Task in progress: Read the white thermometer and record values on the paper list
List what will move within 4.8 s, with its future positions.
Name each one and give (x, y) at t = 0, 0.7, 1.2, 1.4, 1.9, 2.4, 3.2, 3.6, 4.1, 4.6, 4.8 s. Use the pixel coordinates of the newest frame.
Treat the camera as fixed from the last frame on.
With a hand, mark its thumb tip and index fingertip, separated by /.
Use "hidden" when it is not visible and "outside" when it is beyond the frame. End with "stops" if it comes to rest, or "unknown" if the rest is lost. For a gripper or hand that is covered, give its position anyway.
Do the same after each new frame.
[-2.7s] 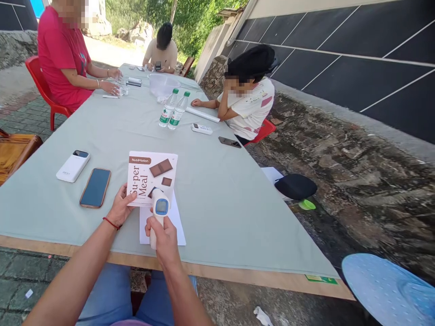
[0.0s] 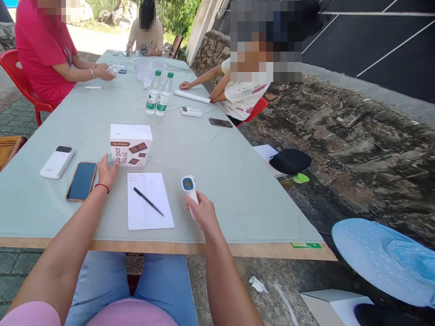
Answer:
black pen: (149, 202) (149, 201) (180, 187) (175, 189) stops
left hand: (120, 165)/(110, 156) (146, 224)/(147, 212) stops
right hand: (185, 197)/(186, 194) (157, 207)/(155, 208) (163, 185)/(164, 184) (159, 187)/(159, 185) (159, 189)/(158, 189) stops

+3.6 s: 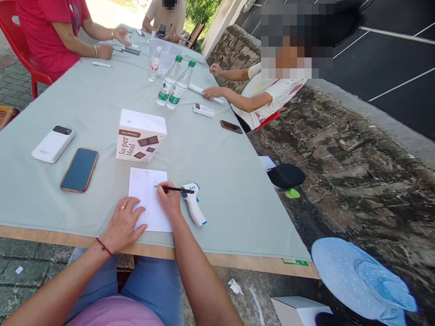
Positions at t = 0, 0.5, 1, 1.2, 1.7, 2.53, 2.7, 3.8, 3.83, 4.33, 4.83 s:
white infrared thermometer: (194, 203) (194, 203) (194, 203) (194, 203) (194, 203) (194, 203) (194, 203) (194, 203) (194, 203) (194, 203) (188, 196)
black pen: (174, 188) (175, 188) (175, 189) (176, 189) (175, 188) (179, 189) (179, 189) (182, 190) (185, 191) (143, 206) (141, 203)
left hand: (144, 223)/(146, 212) (144, 222)/(146, 212) (144, 223)/(146, 211) (144, 223)/(145, 211) (144, 222)/(145, 211) (144, 223)/(145, 212) (144, 222)/(145, 212) (144, 222)/(146, 212) (144, 222)/(146, 212) (127, 203)/(126, 196) (130, 155)/(121, 139)
right hand: (159, 187)/(158, 188) (159, 187)/(158, 188) (160, 187)/(158, 188) (160, 188)/(159, 188) (161, 187)/(159, 188) (164, 187)/(162, 187) (163, 187)/(161, 187) (167, 186)/(165, 187) (168, 185)/(167, 186) (152, 208)/(148, 204) (179, 198)/(191, 191)

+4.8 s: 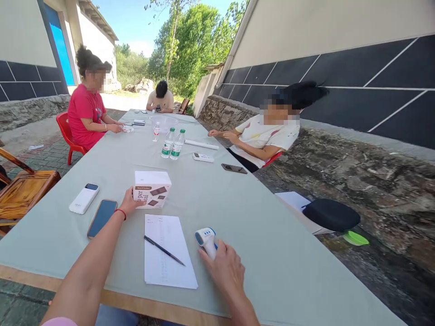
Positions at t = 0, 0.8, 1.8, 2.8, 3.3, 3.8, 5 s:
white infrared thermometer: (209, 245) (180, 234) (172, 232) (173, 231) (174, 232) (175, 234) (174, 235)
Super Meal box: (151, 190) (159, 207) (162, 204) stops
left hand: (148, 203)/(140, 189) (151, 216)/(148, 209) (149, 214)/(149, 206) (151, 217)/(149, 206) stops
right hand: (202, 248)/(214, 241) (176, 234)/(171, 231) (162, 231)/(164, 238) (162, 233)/(163, 236) (162, 233)/(163, 236) (164, 236)/(162, 238) (164, 237)/(162, 242)

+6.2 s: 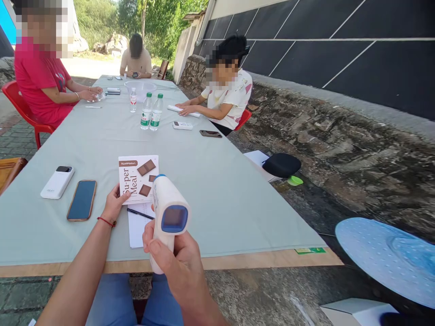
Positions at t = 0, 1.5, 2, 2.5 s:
white infrared thermometer: (168, 217) (200, 215) stops
black pen: (141, 214) (195, 204) (179, 204) (176, 205)
right hand: (147, 238)/(145, 233) (171, 206)/(175, 208) (161, 205)/(161, 205) (159, 207)/(159, 207)

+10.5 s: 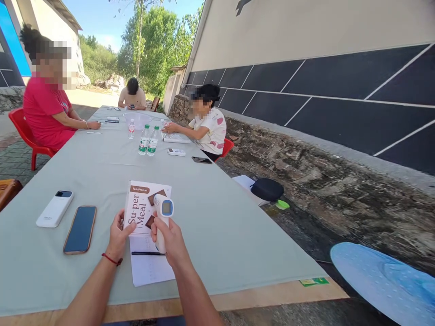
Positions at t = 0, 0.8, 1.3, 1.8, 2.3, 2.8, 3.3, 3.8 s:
white infrared thermometer: (162, 218) (162, 215) (162, 214) (162, 214) (167, 218) (191, 225) (198, 226) (205, 226)
Super Meal box: (146, 207) (146, 207) (145, 207) (144, 207) (144, 205) (142, 200) (140, 198) (139, 198)
left hand: (134, 222)/(127, 209) (134, 222)/(127, 209) (132, 221)/(127, 209) (133, 221)/(126, 209) (133, 219)/(127, 208) (133, 216)/(128, 207) (133, 216)/(128, 206) (130, 214)/(124, 205)
right hand: (155, 216)/(153, 216) (153, 214)/(150, 220) (151, 214)/(149, 218) (152, 214)/(149, 220) (153, 222)/(151, 222) (157, 234)/(151, 233) (159, 235)/(153, 229) (168, 235)/(162, 227)

